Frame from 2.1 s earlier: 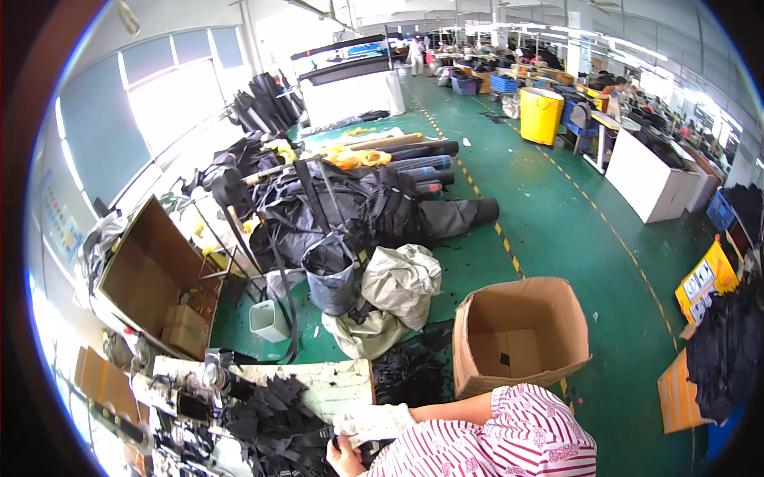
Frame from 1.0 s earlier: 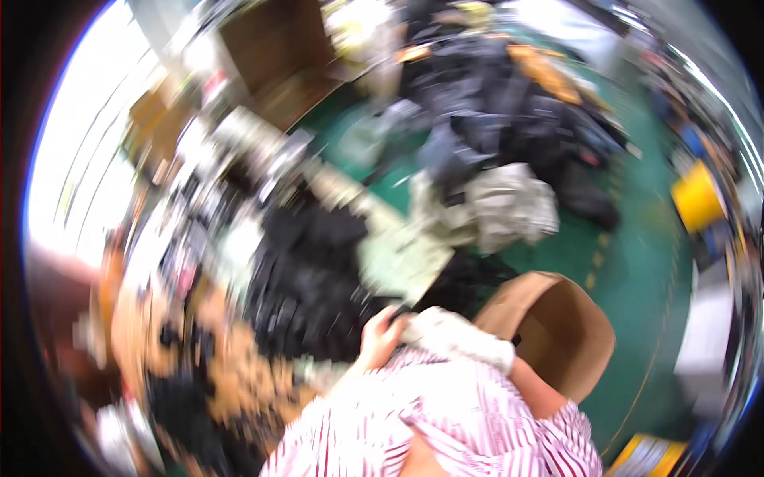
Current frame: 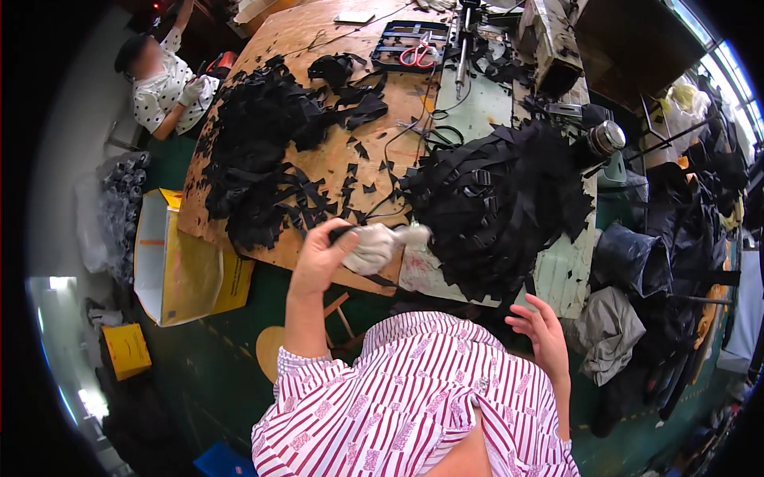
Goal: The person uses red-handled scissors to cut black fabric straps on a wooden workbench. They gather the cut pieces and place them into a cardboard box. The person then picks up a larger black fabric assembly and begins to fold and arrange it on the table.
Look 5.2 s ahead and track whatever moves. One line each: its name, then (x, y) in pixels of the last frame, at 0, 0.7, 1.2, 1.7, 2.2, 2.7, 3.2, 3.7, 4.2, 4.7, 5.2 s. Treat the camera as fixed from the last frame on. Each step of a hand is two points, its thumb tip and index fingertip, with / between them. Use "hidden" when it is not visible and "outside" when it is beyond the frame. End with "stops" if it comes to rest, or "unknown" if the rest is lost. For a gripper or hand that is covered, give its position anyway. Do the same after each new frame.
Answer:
white work glove: (376, 247) (362, 216) stops
long black strap: (343, 236) (501, 293) (484, 278) (500, 193) (520, 195) (534, 211) (498, 203) (521, 202) (526, 205) (503, 206) (504, 211)
left hand: (356, 233)/(357, 232) (475, 308)/(505, 295) (421, 249)/(430, 237) (434, 128)/(426, 134) (492, 153)/(483, 155) (489, 147)/(484, 148) (427, 147)/(425, 146) (485, 153)/(480, 150) (503, 154)/(506, 150) (458, 128)/(458, 126) (481, 138)/(467, 143)
right hand: (535, 315)/(527, 300) (534, 281)/(489, 263) (607, 307)/(588, 287) (591, 255)/(568, 236) (578, 241)/(559, 233) (586, 266)/(572, 260) (570, 265)/(557, 260) (566, 259)/(556, 256) (568, 263)/(560, 260) (559, 269)/(551, 266) (549, 262)/(540, 260)

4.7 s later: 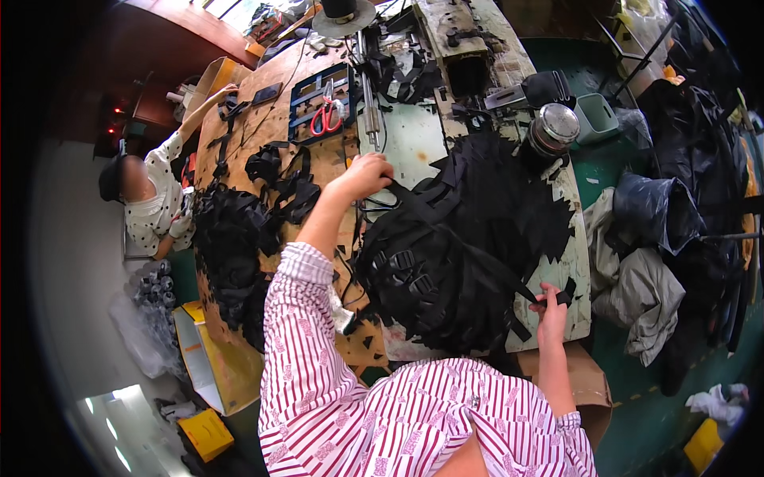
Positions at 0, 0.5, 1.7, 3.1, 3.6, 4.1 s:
bundle of black buckled straps: (460, 244) (460, 244) (469, 249) (494, 262) (498, 255) (483, 271)
left hand: (389, 184)/(390, 180) (426, 174)/(416, 182) (434, 220)/(435, 221) (487, 233)/(487, 223) (489, 216)/(489, 209) (461, 229)/(462, 227)
right hand: (553, 288)/(545, 286) (543, 280)/(533, 279) (507, 276)/(494, 276) unknown

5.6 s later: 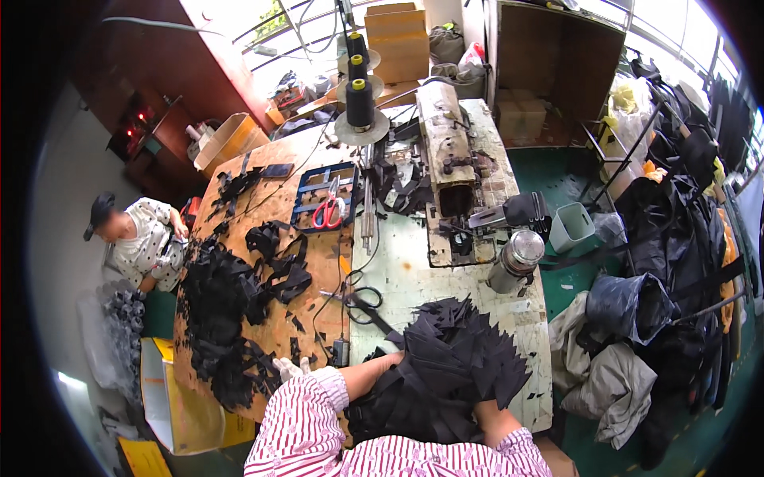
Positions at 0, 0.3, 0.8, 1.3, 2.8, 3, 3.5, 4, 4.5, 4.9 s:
long black strap: (424, 388) (430, 384) (434, 375) (434, 372) (418, 363) (424, 356) (433, 348) (440, 336) (425, 351) (444, 355)
left hand: (424, 352)/(426, 355) (425, 349)/(428, 353) (405, 338)/(411, 343) (375, 322)/(379, 341) (420, 361)/(427, 351) (423, 359)/(428, 349) (420, 358)/(421, 354) (444, 334)/(451, 331) (379, 369)/(382, 369) (390, 337)/(411, 343)

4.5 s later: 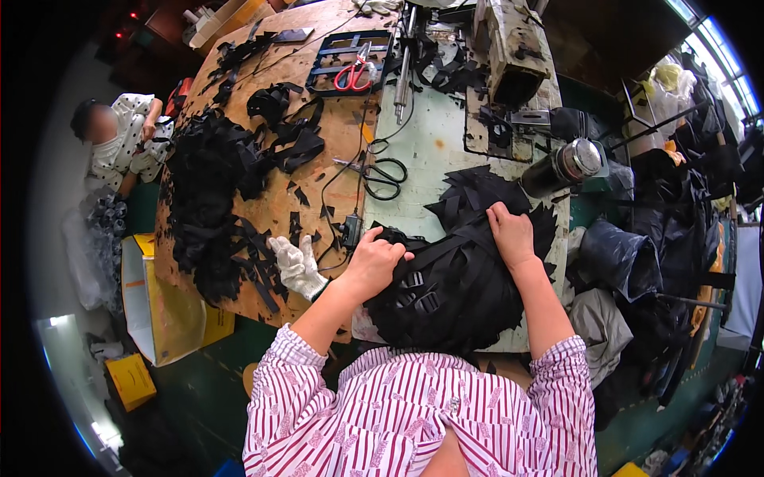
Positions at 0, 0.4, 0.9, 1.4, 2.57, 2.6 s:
long black strap: (451, 242) (476, 248) (466, 253) (471, 251) (462, 265) (464, 273)
bundle of black buckled straps: (460, 262) (466, 263) (465, 265) (458, 271) (441, 283) (441, 283)
left hand: (397, 257)/(401, 257) (420, 219)/(440, 229) (384, 181)/(390, 204) (403, 185)/(409, 207) (489, 265)/(493, 257) (488, 263)/(493, 258)
right hand: (489, 212)/(497, 216) (519, 311)/(532, 300) (543, 337)/(543, 343) (555, 278)/(548, 290) (464, 253)/(472, 227) (480, 246)/(487, 222)

